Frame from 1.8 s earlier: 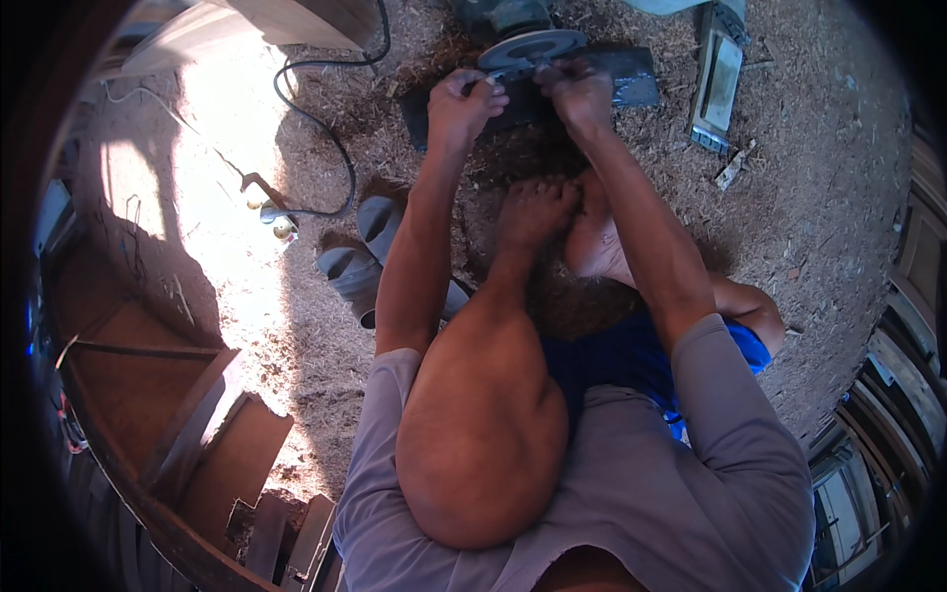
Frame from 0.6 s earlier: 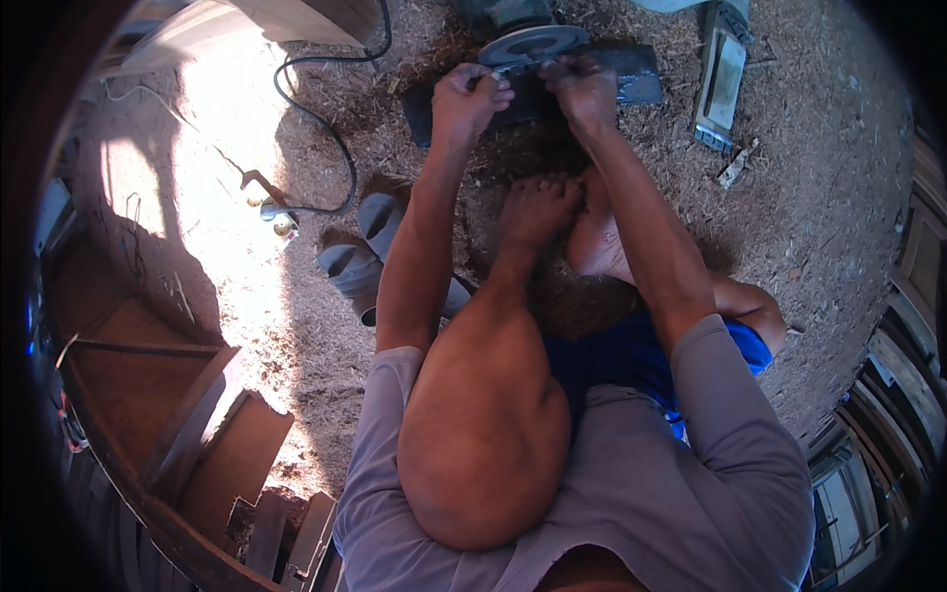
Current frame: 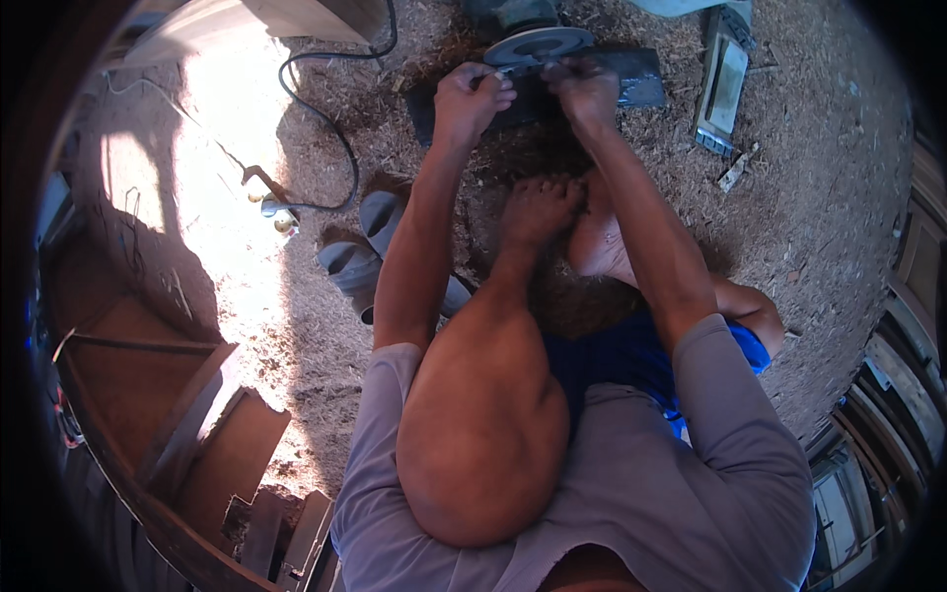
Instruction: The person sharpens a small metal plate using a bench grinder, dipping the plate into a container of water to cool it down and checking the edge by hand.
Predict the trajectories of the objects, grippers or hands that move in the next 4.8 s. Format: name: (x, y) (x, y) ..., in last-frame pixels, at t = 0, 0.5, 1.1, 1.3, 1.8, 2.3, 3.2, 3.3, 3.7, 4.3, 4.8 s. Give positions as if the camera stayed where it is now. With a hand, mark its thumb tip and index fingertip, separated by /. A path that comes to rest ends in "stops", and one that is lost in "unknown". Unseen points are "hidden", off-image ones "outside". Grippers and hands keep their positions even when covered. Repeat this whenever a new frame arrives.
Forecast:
small slotted metal blade plate: (524, 65) (520, 67) (523, 65) (530, 64) (521, 67) (513, 113) (688, 186) (689, 189) (694, 188) (678, 192) (674, 204)
left hand: (498, 74)/(499, 75) (494, 75)/(495, 77) (498, 74)/(499, 76) (504, 72)/(504, 74) (493, 74)/(496, 76) (486, 115)/(484, 106) (676, 164)/(683, 157) (676, 165)/(682, 159) (681, 169)/(681, 166) (673, 168)/(685, 157) (661, 195)/(693, 182)
right hand: (546, 69)/(553, 69) (542, 70)/(551, 70) (546, 70)/(554, 68) (551, 69)/(559, 69) (543, 69)/(552, 69) (547, 128)/(544, 119) (700, 239)/(700, 225) (702, 240)/(702, 226) (704, 236)/(703, 225) (694, 229)/(689, 215) (678, 223)/(673, 213)

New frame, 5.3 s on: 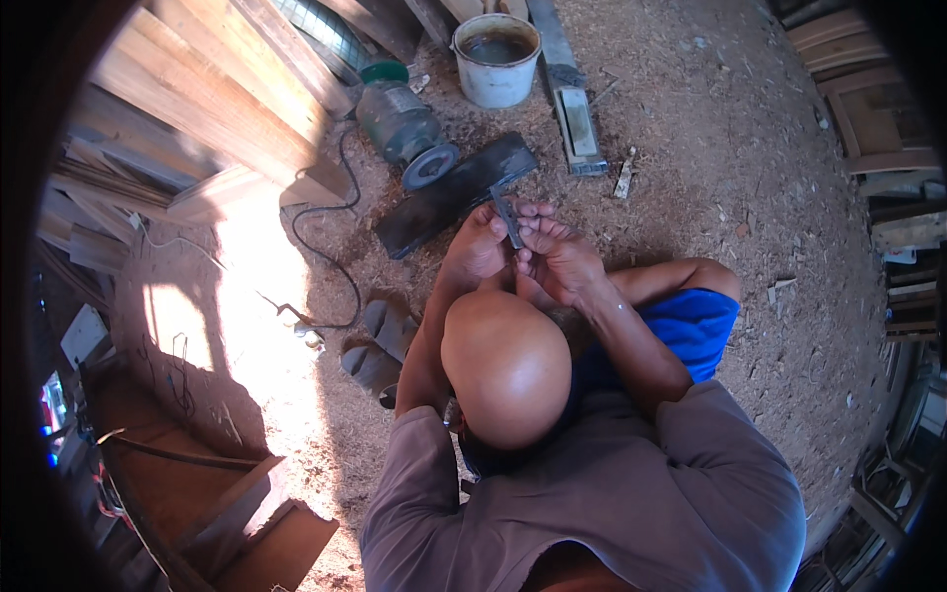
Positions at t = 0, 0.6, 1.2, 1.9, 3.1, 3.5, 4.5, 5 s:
small slotted metal blade plate: (507, 221) (508, 224) (507, 231) (508, 230) (765, 163) (743, 162) (738, 161) (734, 159)
left hand: (500, 218)/(524, 214) (494, 211)/(522, 210) (486, 211)/(511, 214) (483, 212)/(514, 210) (766, 208)/(769, 170) (752, 186)/(750, 158) (750, 180)/(744, 170) (750, 180)/(743, 170)
right hand: (525, 228)/(520, 223) (528, 232)/(522, 226) (526, 239)/(520, 235) (529, 243)/(521, 236) (768, 179)/(763, 173) (760, 183)/(751, 177) (755, 175)/(745, 170) (753, 177)/(740, 168)

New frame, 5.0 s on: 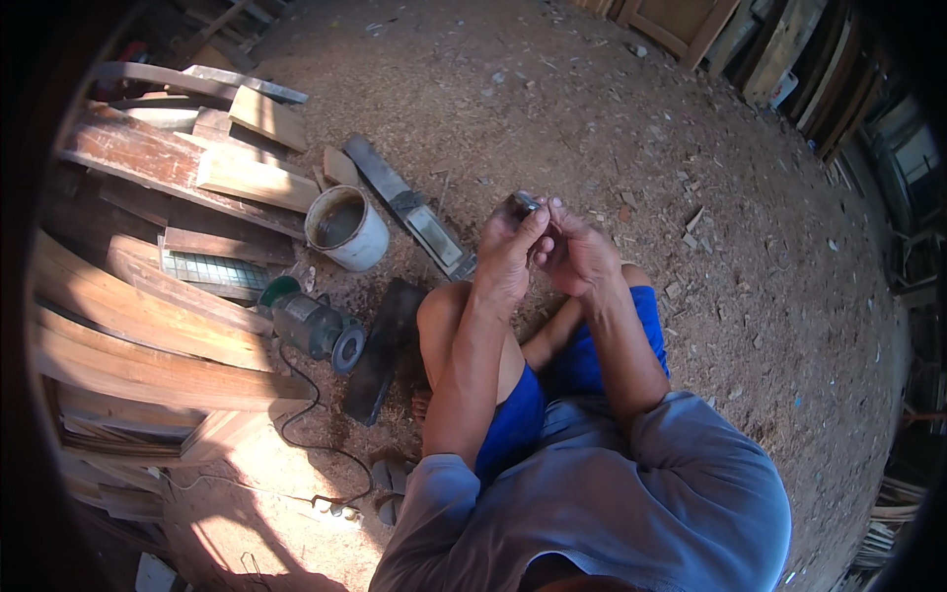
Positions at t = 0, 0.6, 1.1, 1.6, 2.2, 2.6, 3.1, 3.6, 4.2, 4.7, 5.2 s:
small slotted metal blade plate: (525, 204) (484, 224) (413, 324) (394, 355) (377, 353) stops
left hand: (545, 212)/(540, 205) (457, 227)/(454, 228) (399, 345)/(398, 341) (391, 372)/(391, 373) (373, 369)/(375, 371) (369, 368)/(372, 369) stops
right hand: (553, 201)/(538, 205) (510, 226)/(505, 228) (428, 310)/(428, 312) (399, 344)/(403, 336) (384, 343)/(386, 339) stops

